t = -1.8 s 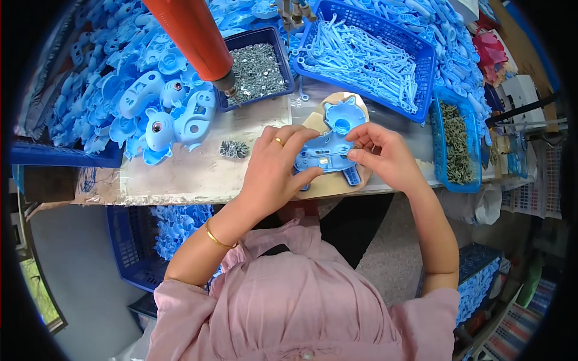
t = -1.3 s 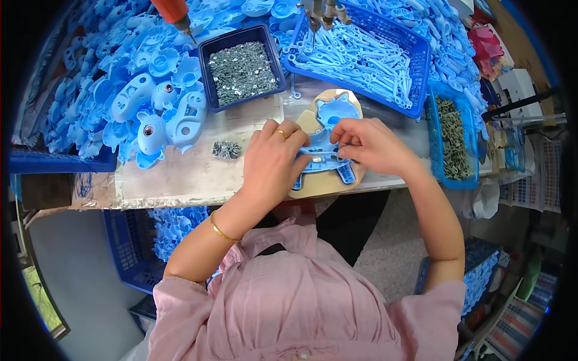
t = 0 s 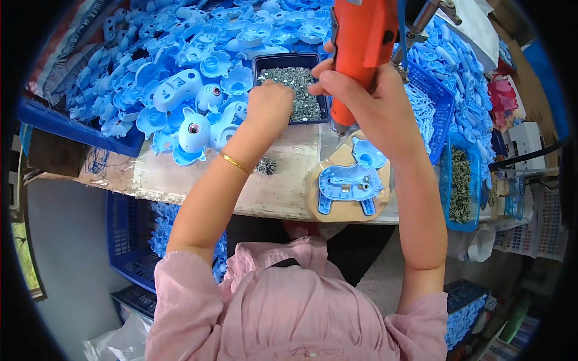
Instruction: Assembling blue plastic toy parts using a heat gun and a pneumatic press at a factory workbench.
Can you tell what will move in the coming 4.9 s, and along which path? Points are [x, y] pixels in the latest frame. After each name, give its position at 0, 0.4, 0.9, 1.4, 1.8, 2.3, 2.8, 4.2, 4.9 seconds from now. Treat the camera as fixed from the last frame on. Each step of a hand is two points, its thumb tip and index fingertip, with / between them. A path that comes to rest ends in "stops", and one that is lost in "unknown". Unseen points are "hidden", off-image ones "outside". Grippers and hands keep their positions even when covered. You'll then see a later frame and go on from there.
orange electric screwdriver: [359, 50] [378, 56] [408, 76] [421, 89] [393, 105] [386, 113] [346, 66] outside outside
black pneumatic press tool: [424, 23] [424, 23] [424, 23] [424, 23] [424, 23] [424, 23] [424, 23] [462, 124] outside
blue toy animal shell: [352, 178] [352, 178] [352, 178] [353, 185] [347, 187] [343, 189] [352, 186] [368, 177] [200, 250]
left hand: [285, 111]/[281, 105] [296, 103]/[285, 101] [337, 169]/[330, 161] [345, 180]/[336, 173] [343, 203]/[339, 153] [337, 202]/[334, 160] [336, 196]/[326, 150] [355, 204]/[354, 191] [196, 272]/[193, 257]
right hand: [321, 77]/[326, 50] [342, 80]/[342, 57] [355, 97]/[350, 75] [363, 115]/[356, 90] [346, 131]/[343, 111] [336, 138]/[343, 131] [322, 107]/[332, 64] [441, 119]/[456, 86] [453, 79]/[451, 76]

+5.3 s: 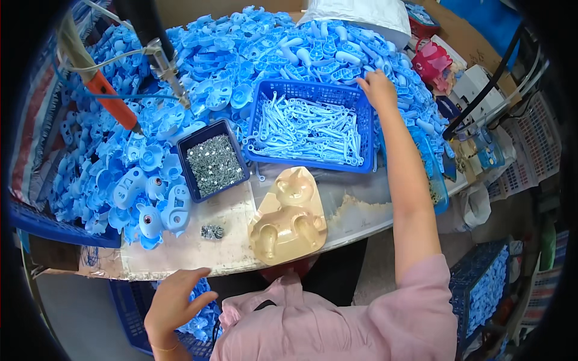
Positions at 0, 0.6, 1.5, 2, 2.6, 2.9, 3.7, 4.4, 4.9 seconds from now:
blue toy animal shell: [165, 214] [165, 214] [165, 214] [165, 214] [153, 207] [251, 218] [287, 215] [295, 213] [293, 214]
blue toy leg piece: hidden [337, 226] [264, 230] [259, 251] stops
blue toy leg piece: hidden hidden [344, 149] [311, 227] [300, 229] hidden hidden [313, 239] [313, 239]
left hand: [215, 296]/[204, 272] [323, 252]/[328, 228] [277, 262]/[275, 240] [254, 255]/[254, 238] [144, 213]/[137, 198] [262, 242]/[265, 231] [274, 254]/[260, 216] [281, 242]/[279, 214] [297, 235]/[285, 198]
right hand: [357, 83]/[366, 82] [351, 227]/[340, 216] [352, 156]/[351, 144] [322, 248]/[315, 244] [295, 251]/[291, 247] [274, 224]/[269, 210] [306, 241]/[288, 232] [329, 139]/[327, 135] [302, 201]/[297, 178]

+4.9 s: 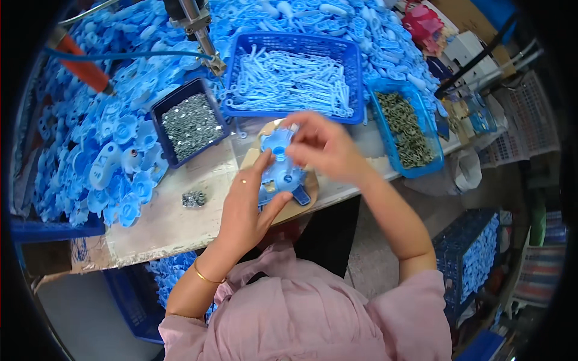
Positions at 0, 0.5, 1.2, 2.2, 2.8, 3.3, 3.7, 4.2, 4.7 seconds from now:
blue plastic ring-ended rod: [287, 144] [303, 187] [303, 184] [295, 201] [297, 208] [281, 195] [273, 182] stops
small metal spring: hidden hidden [363, 141] [305, 198] [302, 205] hidden hidden hidden hidden
left hand: [286, 192]/[269, 151] [299, 203]/[302, 192] [295, 197]/[304, 196] [292, 206]/[281, 200] [291, 213]/[283, 207] [280, 205]/[277, 190] [264, 192]/[256, 173] [262, 193]/[256, 178] [262, 189]/[256, 181]
right hand: [289, 154]/[282, 129] [406, 130]/[402, 124] [361, 134]/[361, 135] [295, 184]/[315, 193] [297, 196]/[315, 202] [293, 198]/[291, 185] [293, 174]/[298, 163] stops

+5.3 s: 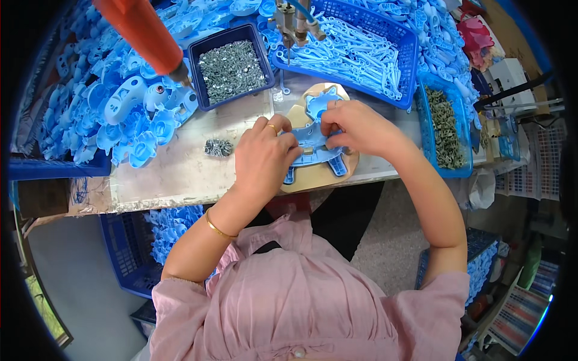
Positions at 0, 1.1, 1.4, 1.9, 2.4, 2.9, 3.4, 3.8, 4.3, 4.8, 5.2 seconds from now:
orange electric screwdriver: [143, 34] outside outside [300, 2] outside [328, 7] [325, 21] [317, 54] [311, 54] hidden hidden
black pneumatic press tool: [296, 20] [296, 20] [296, 20] [296, 20] [296, 20] [296, 20] [296, 20] [296, 20] [296, 20] [296, 20] [397, 15]
blue toy animal shell: [313, 140] [285, 142] [285, 142] [285, 142] [285, 142] [285, 142] [285, 148] [288, 151] [293, 150] [304, 135] [319, 135]
left hand: [297, 150]/[290, 149] [242, 87]/[233, 83] [238, 81]/[231, 77] [239, 82]/[238, 78] [254, 93]/[248, 92] [292, 134]/[286, 125] [301, 154]/[286, 127] [300, 171]/[286, 124] [301, 170]/[288, 123] [300, 170]/[293, 137] [319, 172]/[320, 149]
right hand: [331, 145]/[330, 134] [220, 35]/[235, 9] [232, 38]/[239, 15] [240, 49]/[245, 28] [240, 47]/[242, 26] [255, 61]/[252, 36] [261, 80]/[252, 51] [268, 103]/[267, 81] [267, 98]/[273, 81] unknown

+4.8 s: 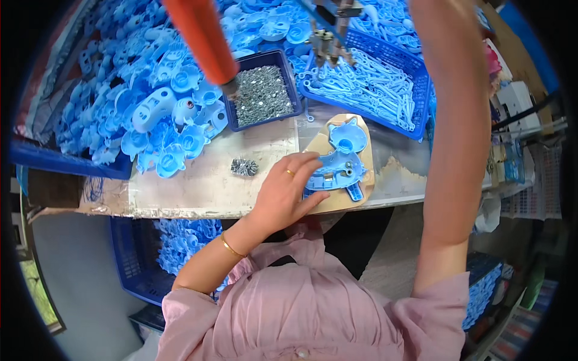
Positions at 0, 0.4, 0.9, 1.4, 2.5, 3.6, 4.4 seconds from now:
black pneumatic press tool: [332, 32] [420, 56] [431, 94] [425, 29] [419, 5] stops
blue toy animal shell: [336, 165] [347, 165] [350, 162] [366, 170] hidden hidden hidden
blue toy leg piece: [354, 192] [354, 192] [354, 192] [346, 212] hidden hidden hidden
blue toy leg piece: hidden hidden hidden hidden [347, 174] [322, 197] [304, 194]
left hand: [323, 194]/[320, 163] [340, 197]/[342, 176] [344, 192]/[341, 178] [329, 201]/[325, 193] [337, 189]/[349, 150] [313, 210]/[322, 192] [298, 209]/[310, 187]

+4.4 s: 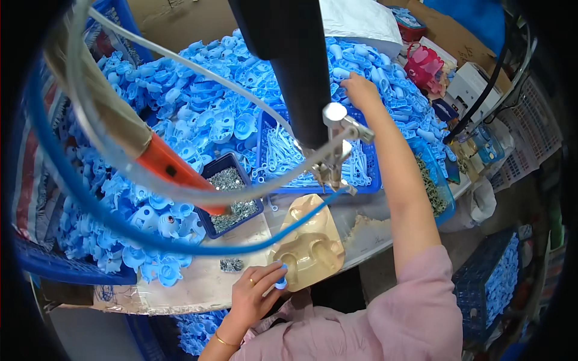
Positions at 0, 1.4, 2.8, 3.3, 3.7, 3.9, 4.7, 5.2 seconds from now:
blue toy animal shell: hidden [148, 270] [307, 238] [306, 244] [304, 243] [306, 242] [307, 236] [307, 236]
blue plastic ring-ended rod: hidden hidden hidden hidden [335, 136] [346, 156] [303, 241] [314, 250]
left hand: [282, 289]/[284, 271] [157, 284]/[145, 275] [295, 279]/[277, 241] [292, 274]/[280, 244] [292, 270]/[281, 242] [298, 262]/[289, 236] [303, 240]/[316, 242] [316, 254]/[315, 250]
right hand: [348, 88]/[342, 85] [308, 251]/[302, 248] [319, 267]/[299, 260] [333, 156]/[330, 149] [333, 144]/[333, 139] [348, 159]/[349, 152] [407, 184]/[411, 184] [332, 237]/[327, 233]

